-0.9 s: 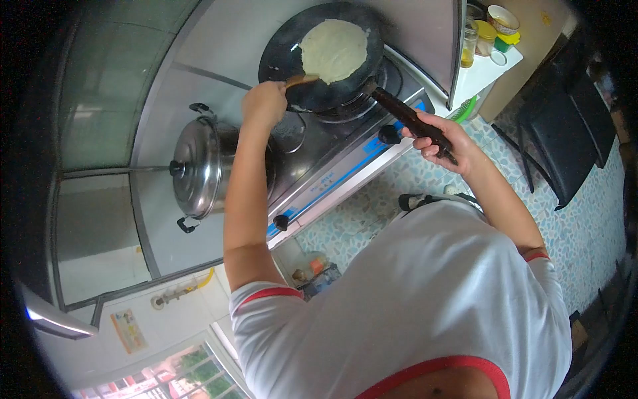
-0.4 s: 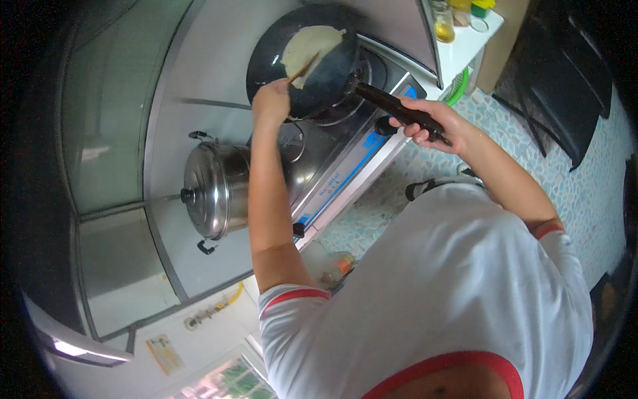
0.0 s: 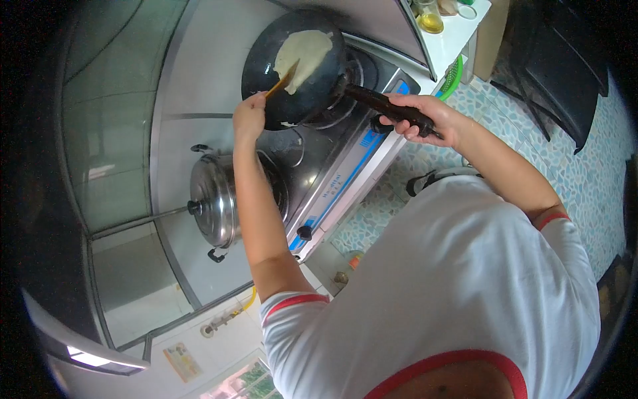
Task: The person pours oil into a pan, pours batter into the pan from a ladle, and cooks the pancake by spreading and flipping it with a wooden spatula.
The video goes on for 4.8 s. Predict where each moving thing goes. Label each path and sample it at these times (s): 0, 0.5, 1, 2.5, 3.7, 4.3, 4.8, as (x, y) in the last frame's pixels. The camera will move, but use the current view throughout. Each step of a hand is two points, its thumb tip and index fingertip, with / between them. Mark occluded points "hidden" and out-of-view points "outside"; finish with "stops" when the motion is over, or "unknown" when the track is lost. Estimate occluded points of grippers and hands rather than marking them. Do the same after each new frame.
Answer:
black wok with long handle: (294, 70) (290, 70) (285, 71) stops
wooden spatula: (281, 82) (291, 87) (292, 86) (243, 64) (261, 85) (301, 95) (307, 105)
thin pale pancake: (303, 57) (303, 54) (302, 55) (242, 55) (298, 69) (292, 66) (292, 64)
left hand: (262, 96)/(265, 94) (257, 102)/(270, 99) (263, 101)/(275, 99) (235, 97)/(232, 90) (252, 102)/(258, 101) (295, 113)/(294, 111) (296, 126)/(294, 133)
right hand: (393, 98)/(378, 100) (393, 96)/(383, 102) (392, 99)/(380, 99) (392, 102)/(376, 101) (391, 102)/(375, 101) (385, 108)/(372, 105) (389, 107)/(374, 103)

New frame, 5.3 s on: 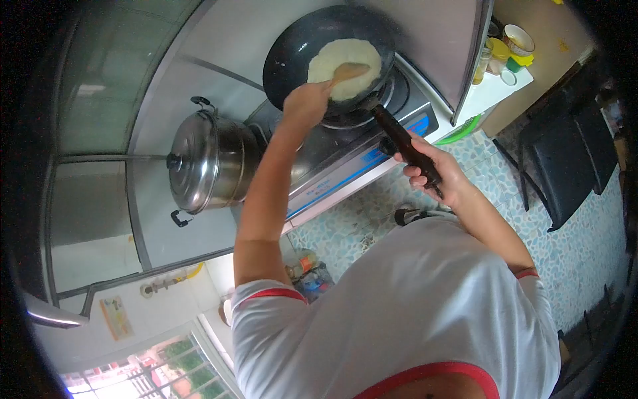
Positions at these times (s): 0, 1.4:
wooden spatula: (341, 76) (321, 58)
thin pale pancake: (345, 68) (341, 47)
left hand: (328, 88)/(329, 86) (308, 67)/(308, 66)

